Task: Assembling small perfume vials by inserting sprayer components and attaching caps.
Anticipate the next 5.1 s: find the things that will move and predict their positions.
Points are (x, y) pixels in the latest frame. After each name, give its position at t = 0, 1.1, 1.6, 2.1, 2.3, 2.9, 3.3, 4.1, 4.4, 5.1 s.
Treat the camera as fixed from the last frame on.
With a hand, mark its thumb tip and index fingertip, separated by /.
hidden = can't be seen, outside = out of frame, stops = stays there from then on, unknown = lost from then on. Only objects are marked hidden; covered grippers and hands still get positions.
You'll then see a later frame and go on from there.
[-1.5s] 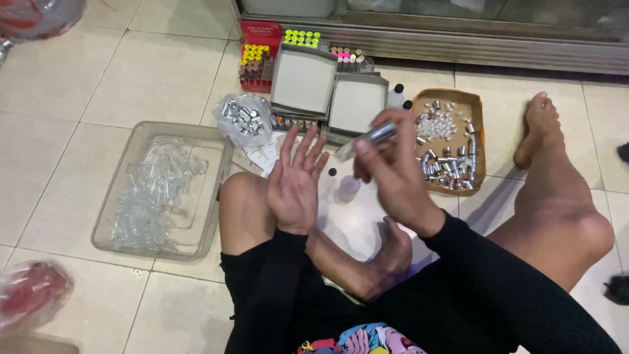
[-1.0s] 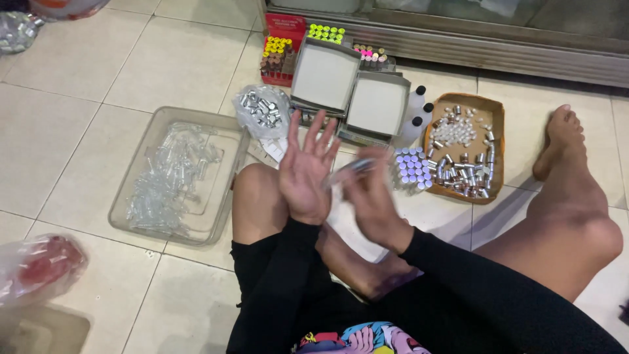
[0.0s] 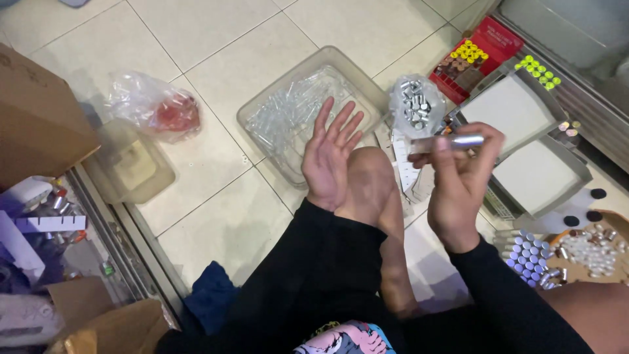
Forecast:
glass vial with silver cap: (447, 144) (486, 140) (443, 182) (506, 162) (436, 172) (516, 185) (491, 206) (545, 221) (506, 218) (501, 217)
left hand: (321, 130)/(329, 97) (341, 123)/(366, 110) (396, 133)/(434, 133) (384, 134)/(414, 131) (394, 128)/(421, 124) (418, 135)/(445, 129) (472, 159)/(492, 148) (473, 165)/(495, 158) (468, 166)/(490, 159) (466, 164)/(494, 154)
right hand: (443, 139)/(462, 126) (470, 138)/(511, 120) (422, 187)/(462, 156) (474, 167)/(539, 131) (425, 179)/(470, 144) (485, 181)/(556, 155) (466, 212)/(522, 184) (515, 218)/(590, 194) (481, 221)/(539, 193) (481, 216)/(525, 193)

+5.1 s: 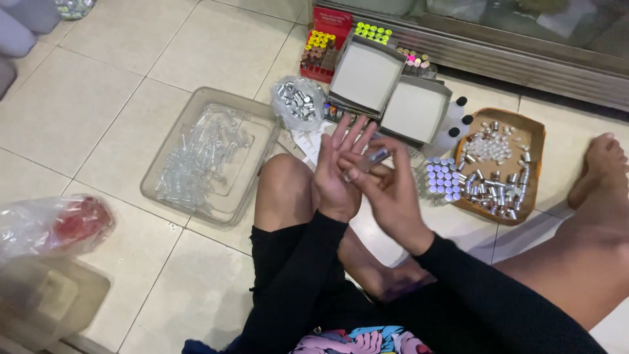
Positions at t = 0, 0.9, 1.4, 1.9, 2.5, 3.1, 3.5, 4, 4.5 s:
glass vial with silver cap: (367, 163) (386, 159) (398, 150) (409, 154) (416, 141) (387, 162) (396, 149) (393, 162) (386, 156)
right hand: (352, 170)/(372, 136) (369, 164)/(397, 131) (377, 160)/(404, 124) (387, 159)/(418, 129) (392, 150)/(426, 115) (369, 172)/(391, 135) (377, 160)/(402, 123) (374, 170)/(403, 137) (365, 169)/(389, 129)

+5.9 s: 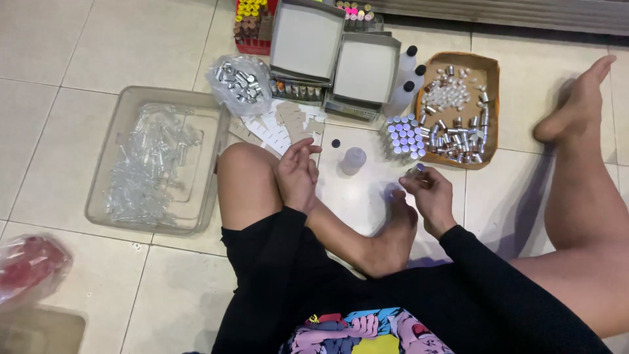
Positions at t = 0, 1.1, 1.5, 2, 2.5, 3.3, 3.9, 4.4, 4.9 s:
glass vial with silver cap: (414, 173) (398, 174) (398, 174) (399, 174) (397, 164) stops
left hand: (305, 148)/(311, 140) (312, 153)/(321, 159) (311, 153)/(321, 160) (310, 153)/(320, 158) (313, 152)/(323, 158) (315, 152)/(324, 157) (316, 153)/(325, 158) (316, 152)/(325, 158) (317, 157)/(323, 158)
right hand: (399, 181)/(410, 175) (399, 186)/(400, 185) (398, 192)/(398, 188) (394, 187)/(395, 184) (393, 173)/(394, 172) (403, 168)/(408, 167) (401, 168)/(403, 166) (401, 169)/(405, 167) (383, 186)/(388, 187)

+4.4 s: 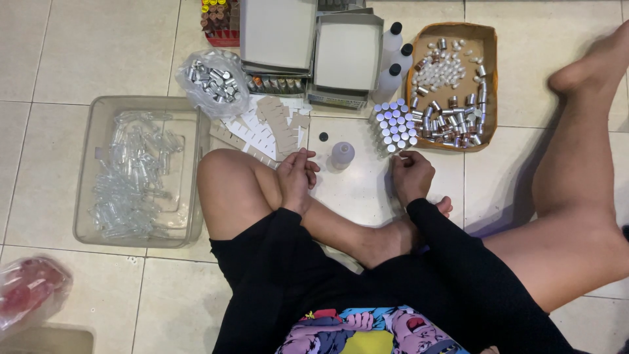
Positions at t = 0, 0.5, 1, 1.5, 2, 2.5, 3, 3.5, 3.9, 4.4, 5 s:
clear uncapped glass vial: hidden hidden hidden hidden hidden (164, 188) (188, 163) (311, 149) (302, 165) (319, 131) (337, 102)
uncapped white plastic bottle: (341, 155) (341, 155) (341, 155) (341, 155) (341, 155) (341, 155) (341, 155) (341, 155) (338, 151) (388, 100) (391, 79)
left hand: (303, 150)/(313, 155) (304, 155)/(312, 156) (238, 182)/(238, 175) (167, 205)/(161, 192) (154, 203)/(161, 200) (165, 195)/(162, 189) (181, 158)/(177, 149) (308, 146)/(310, 136) (300, 162)/(302, 154) (323, 135)/(326, 116) (341, 100)/(350, 91)
right hand: (396, 159)/(400, 156) (377, 179)/(383, 179) (333, 211)/(347, 212) (342, 206)/(346, 208) (340, 204)/(347, 205) (338, 203)/(347, 209) (353, 190)/(360, 185) (345, 183)/(361, 148) (322, 156)/(337, 137) (372, 130)/(384, 78) (381, 107)/(380, 50)

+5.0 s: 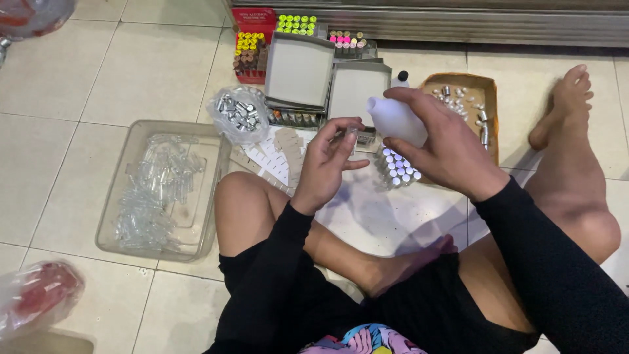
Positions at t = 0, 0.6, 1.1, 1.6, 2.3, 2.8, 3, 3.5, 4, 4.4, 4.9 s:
clear uncapped glass vial: (350, 137) (352, 141) (356, 141) (358, 141) (353, 143) (355, 145) (354, 145) (355, 146) (358, 146) stops
left hand: (354, 135)/(362, 128) (355, 144)/(364, 130) (358, 147)/(364, 129) (359, 149)/(364, 129) (358, 153)/(359, 129) (360, 153)/(361, 130) (360, 153)/(361, 130) (361, 154)/(362, 131) stops
right hand: (388, 143)/(389, 96) (399, 140)/(391, 98) (410, 139)/(395, 97) (412, 136)/(398, 102) (407, 131)/(390, 102) (412, 129)/(391, 102) (415, 131)/(391, 103) (419, 132)/(391, 103) (421, 128)/(393, 104) (423, 129)/(394, 103) (427, 130)/(396, 103)

